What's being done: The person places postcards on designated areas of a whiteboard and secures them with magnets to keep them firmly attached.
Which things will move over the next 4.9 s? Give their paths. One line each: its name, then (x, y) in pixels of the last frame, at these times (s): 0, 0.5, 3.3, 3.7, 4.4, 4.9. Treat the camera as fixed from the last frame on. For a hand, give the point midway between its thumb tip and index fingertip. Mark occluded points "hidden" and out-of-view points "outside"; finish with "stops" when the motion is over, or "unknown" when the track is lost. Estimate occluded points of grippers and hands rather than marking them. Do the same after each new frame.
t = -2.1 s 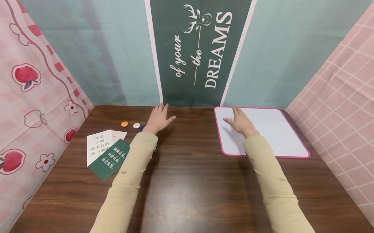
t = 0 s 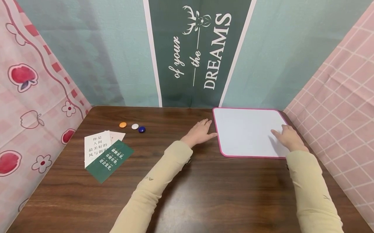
pink-framed whiteboard: (258, 132) (258, 132) (254, 134) (250, 135) (245, 136) (241, 138)
left hand: (218, 128) (223, 132) (223, 147) (220, 149) (214, 151) (209, 153)
right hand: (285, 128) (293, 132) unknown

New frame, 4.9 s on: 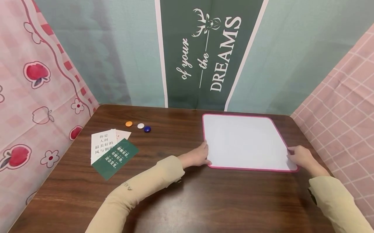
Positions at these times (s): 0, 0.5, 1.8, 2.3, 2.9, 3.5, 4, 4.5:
pink-framed whiteboard: (247, 141) (242, 143) (229, 146) (224, 147) (220, 149) (213, 150) (208, 151) (205, 151)
left hand: (214, 155) (209, 157) (194, 162) (189, 163) unknown
right hand: (295, 153) (292, 153) (279, 156) (271, 156) (266, 158) (260, 161) (255, 162) (251, 163)

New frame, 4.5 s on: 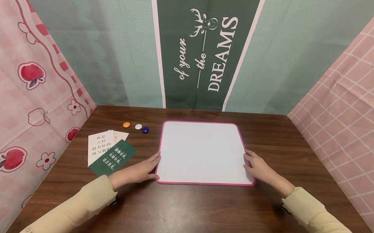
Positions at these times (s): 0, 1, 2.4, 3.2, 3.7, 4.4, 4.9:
left hand: (163, 168) (158, 168) (158, 168) (151, 162) (142, 154) (130, 148) (122, 147)

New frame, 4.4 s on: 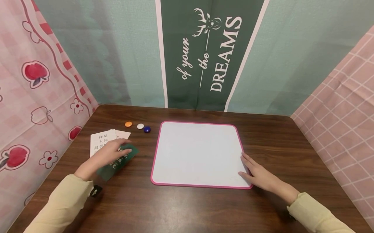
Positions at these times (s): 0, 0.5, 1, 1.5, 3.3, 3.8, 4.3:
dark green postcard: (116, 160) (116, 160) (115, 159) (116, 159) (117, 156) (119, 155) (124, 150)
left hand: (132, 147) (124, 147) (117, 151) (117, 157) (115, 149) (119, 145) (125, 140)

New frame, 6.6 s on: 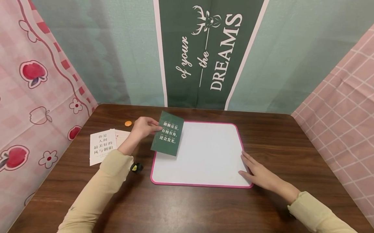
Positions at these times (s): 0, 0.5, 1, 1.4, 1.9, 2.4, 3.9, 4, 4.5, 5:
dark green postcard: (168, 134) (178, 134) (188, 134) (195, 135) (205, 138) (213, 139) (226, 147) (226, 147) (226, 150) (227, 150)
left hand: (162, 127) (172, 129) (182, 129) (191, 130) (200, 133) (209, 135) (223, 143) (223, 144) (222, 148) (222, 148)

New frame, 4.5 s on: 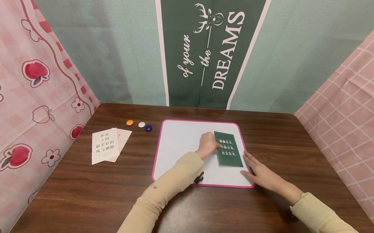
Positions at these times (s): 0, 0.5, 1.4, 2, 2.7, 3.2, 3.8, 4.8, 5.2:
left hand: (224, 147) (224, 148) (223, 146) (223, 146) (208, 136) (194, 130) (180, 125) (164, 123) (159, 123)

